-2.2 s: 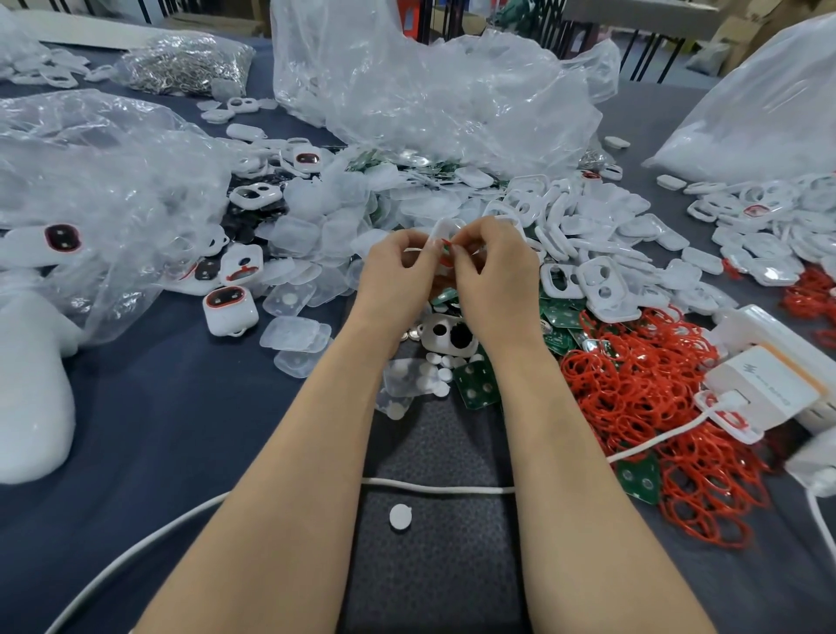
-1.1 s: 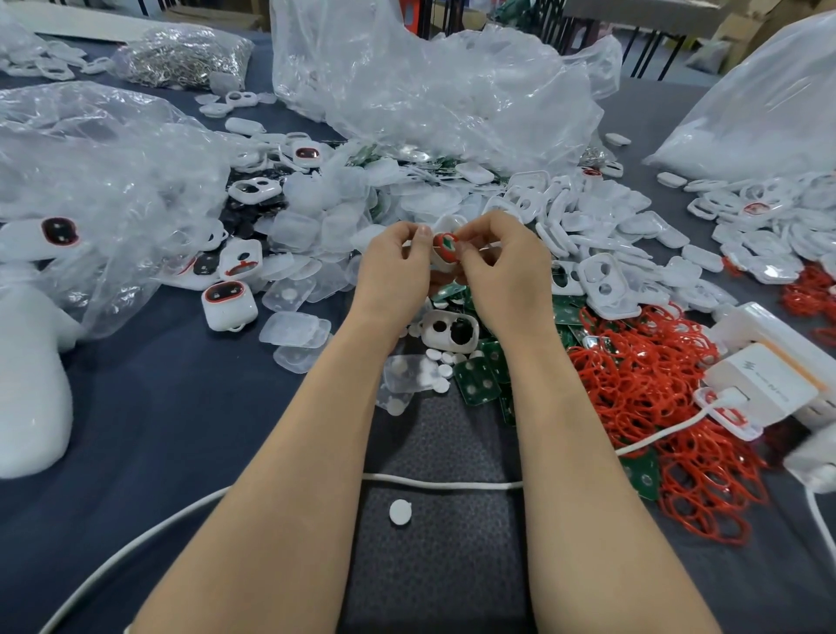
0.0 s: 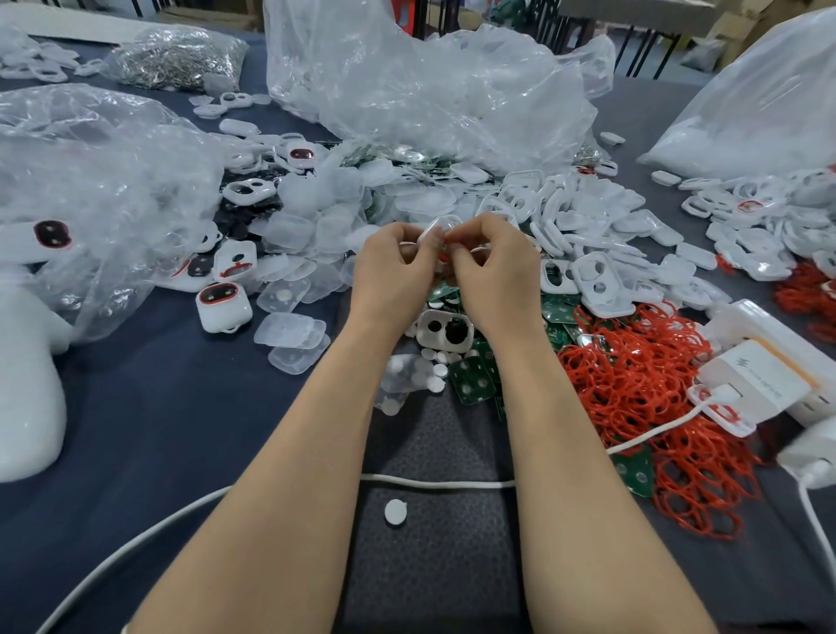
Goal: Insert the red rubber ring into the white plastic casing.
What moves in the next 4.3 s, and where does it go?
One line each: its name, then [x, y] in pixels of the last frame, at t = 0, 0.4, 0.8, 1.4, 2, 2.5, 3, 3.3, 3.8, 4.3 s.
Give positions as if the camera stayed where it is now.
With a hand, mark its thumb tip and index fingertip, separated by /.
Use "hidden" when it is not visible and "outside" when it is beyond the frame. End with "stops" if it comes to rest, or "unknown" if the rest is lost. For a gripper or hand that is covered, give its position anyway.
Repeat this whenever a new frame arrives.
left hand: [438, 226]/[436, 245] [424, 227]/[433, 247] [427, 225]/[444, 235] [427, 227]/[436, 231] [427, 226]/[441, 232] [442, 228]/[453, 232] [425, 229]/[443, 240] [415, 233]/[435, 241] [429, 226]/[438, 237] [417, 226]/[438, 237]
right hand: [456, 242]/[446, 241] [448, 244]/[441, 242] [450, 232]/[440, 238] [440, 222]/[455, 230] [446, 226]/[454, 244] [452, 229]/[458, 250] [453, 228]/[458, 248] [445, 231]/[455, 252] [452, 232]/[458, 249] [445, 230]/[457, 249]

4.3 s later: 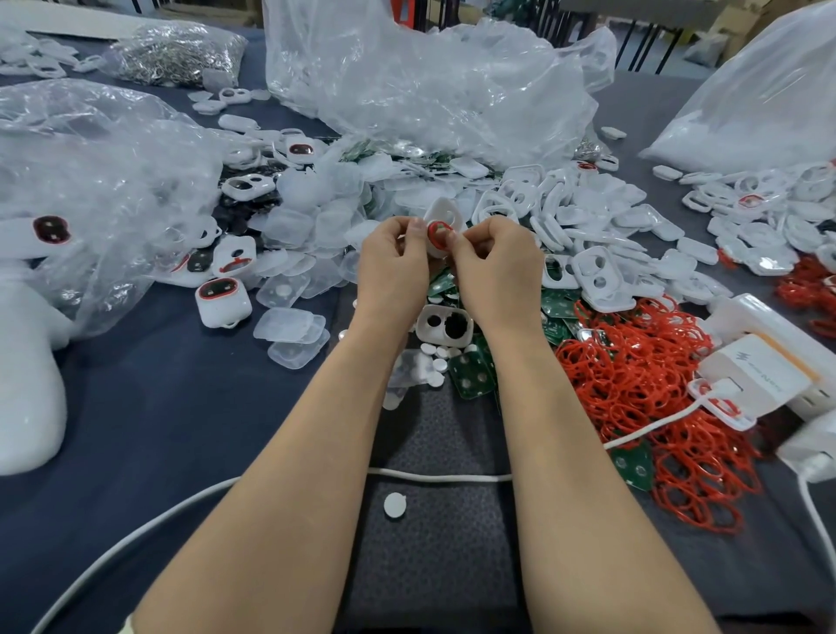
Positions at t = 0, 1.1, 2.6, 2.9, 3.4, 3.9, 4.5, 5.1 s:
red rubber ring: [439, 235] [446, 236] [444, 229] [436, 231] [452, 248] [460, 245] [444, 241] [441, 241]
left hand: [416, 221]/[437, 232] [433, 216]/[440, 234] [433, 220]/[444, 225] [424, 223]/[435, 230] [442, 227]/[451, 239] [453, 235]/[448, 243] [430, 224]/[444, 234] [426, 225]/[437, 242]
right hand: [445, 224]/[456, 243] [448, 227]/[457, 245] [448, 228]/[439, 245] [444, 229]/[436, 244] [453, 242]/[458, 245] [456, 240]/[465, 245] [451, 228]/[457, 233] [448, 230]/[453, 231]

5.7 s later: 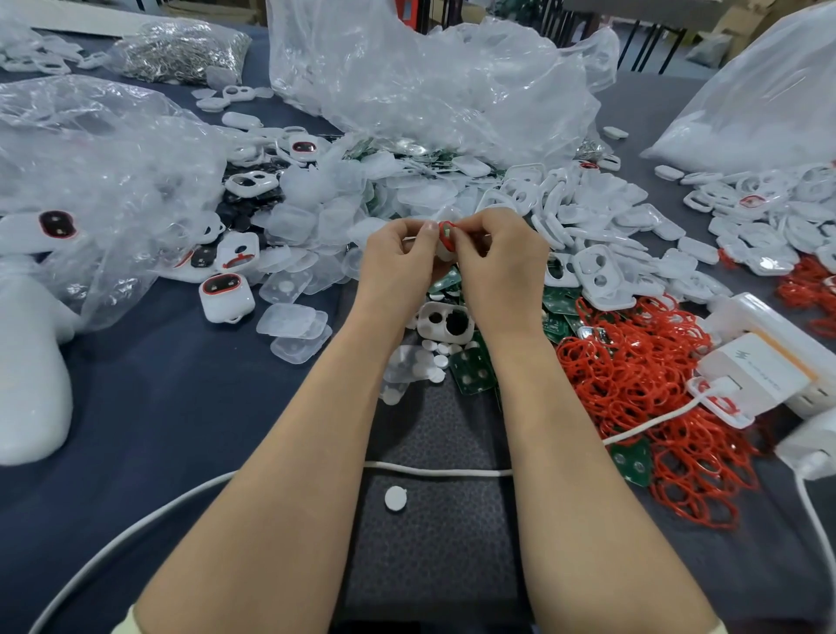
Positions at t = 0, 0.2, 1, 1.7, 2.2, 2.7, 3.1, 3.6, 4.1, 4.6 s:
white plastic casing: [444, 239] [445, 230] [452, 205] [445, 203] [445, 221] [436, 221] [446, 223] [447, 225] [443, 225] [436, 223]
red rubber ring: [447, 237] [446, 238] [448, 213] [441, 214] [446, 238] [443, 240] [448, 235] [455, 239] [450, 237] [438, 236]
left hand: [431, 225]/[447, 233] [439, 226]/[446, 238] [442, 213]/[446, 211] [428, 214]/[437, 222] [435, 223]/[447, 232] [426, 220]/[434, 229] [431, 222]/[446, 231] [447, 225]/[447, 238] [445, 223]/[440, 238] [424, 212]/[429, 229]
right hand: [455, 225]/[453, 230] [456, 228]/[453, 231] [461, 202]/[451, 213] [449, 210]/[455, 224] [460, 226]/[465, 232] [459, 234]/[461, 238] [458, 227]/[462, 236] [463, 230]/[464, 239] [453, 233]/[458, 246] [448, 224]/[449, 243]

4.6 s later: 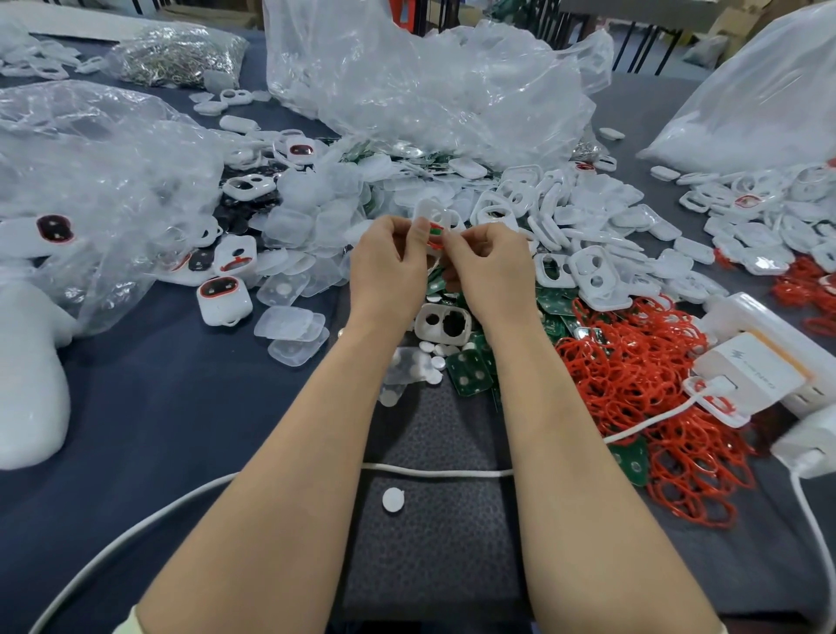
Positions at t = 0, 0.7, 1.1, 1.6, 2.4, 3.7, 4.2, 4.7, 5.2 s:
red rubber ring: [435, 238] [444, 225] [455, 240] [460, 235] [453, 232] [445, 241] stops
left hand: [421, 215]/[425, 231] [441, 226]/[441, 231] [424, 211]/[434, 226] [418, 225]/[438, 230] [454, 226]/[446, 234] [446, 233]/[435, 245] [453, 242]/[441, 237] [428, 228]/[438, 239] [421, 226]/[431, 236]
right hand: [444, 226]/[446, 245] [449, 223]/[453, 225] [456, 244]/[454, 230] [470, 229]/[467, 221] [469, 224]/[464, 232] [455, 231]/[455, 242] [464, 233]/[466, 235] stops

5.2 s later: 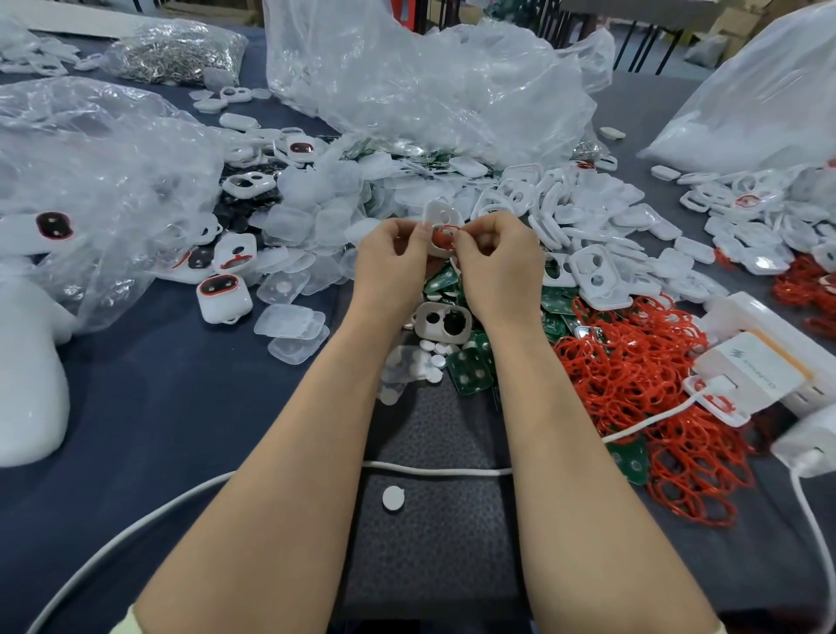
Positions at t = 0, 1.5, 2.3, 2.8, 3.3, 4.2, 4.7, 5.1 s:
white plastic casing: [441, 226] [437, 224] [443, 228] [438, 226] [435, 228] [446, 207] [435, 218] [386, 201]
red rubber ring: [444, 237] [449, 237] [447, 236] [449, 238] [441, 239] [439, 229] [435, 230] [329, 201]
left hand: [421, 225]/[431, 234] [440, 231]/[436, 238] [425, 230]/[438, 236] [441, 229]/[440, 241] [426, 228]/[430, 235] [423, 213]/[431, 216] [421, 192]/[445, 215] [390, 200]/[411, 198]
right hand: [459, 228]/[460, 232] [456, 233]/[457, 238] [459, 228]/[462, 235] [462, 235]/[461, 237] [452, 234]/[457, 237] [446, 216]/[444, 215] [445, 210]/[436, 219] [412, 228]/[403, 216]

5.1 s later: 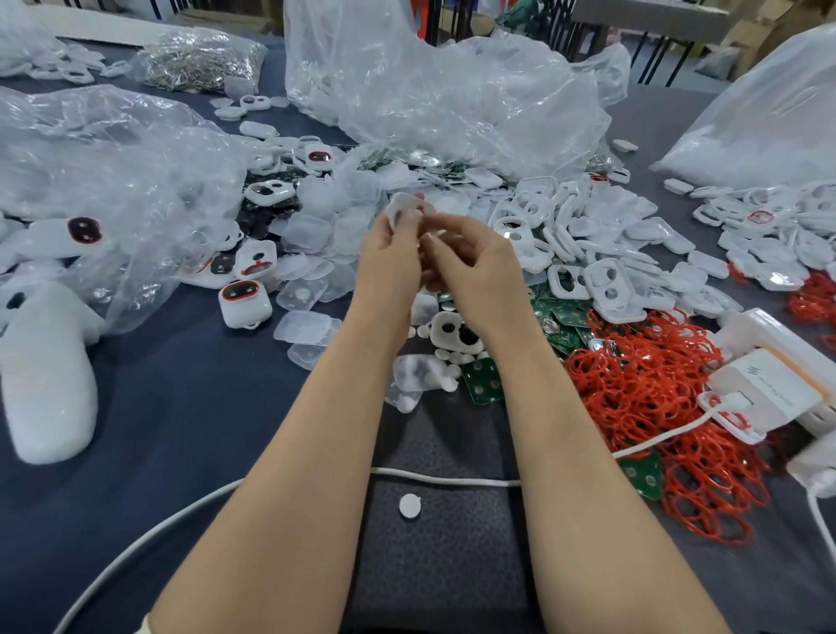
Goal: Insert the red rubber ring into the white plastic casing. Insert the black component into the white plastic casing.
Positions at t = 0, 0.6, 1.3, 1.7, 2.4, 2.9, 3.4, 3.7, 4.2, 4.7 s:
white plastic casing: [405, 212] [134, 158] [370, 198] [450, 237] [448, 231] [452, 238] [442, 230] [452, 232] stops
red rubber ring: [350, 211] [158, 154] [376, 190] [452, 229] [449, 221] [452, 229] [441, 221] [454, 222] stops
black oval component: hidden hidden [434, 216] [482, 232] [466, 230] [474, 222] [479, 227] [481, 224] [481, 216] [459, 226]
left hand: [409, 211]/[429, 209] [125, 142]/[142, 162] [353, 188]/[371, 188] [440, 239]/[442, 234] [442, 237]/[443, 226] [442, 240]/[445, 231] [435, 242]/[434, 228] [447, 237]/[445, 213] [439, 240]/[443, 224] [445, 237]/[451, 219]
right hand: [429, 238]/[421, 226] [214, 263]/[213, 252] [451, 215]/[436, 211] [485, 237]/[477, 209] [481, 236]/[464, 218] [484, 226]/[480, 214] [483, 234]/[495, 214] [483, 227]/[495, 220] [485, 225]/[488, 216] [468, 228]/[476, 221]

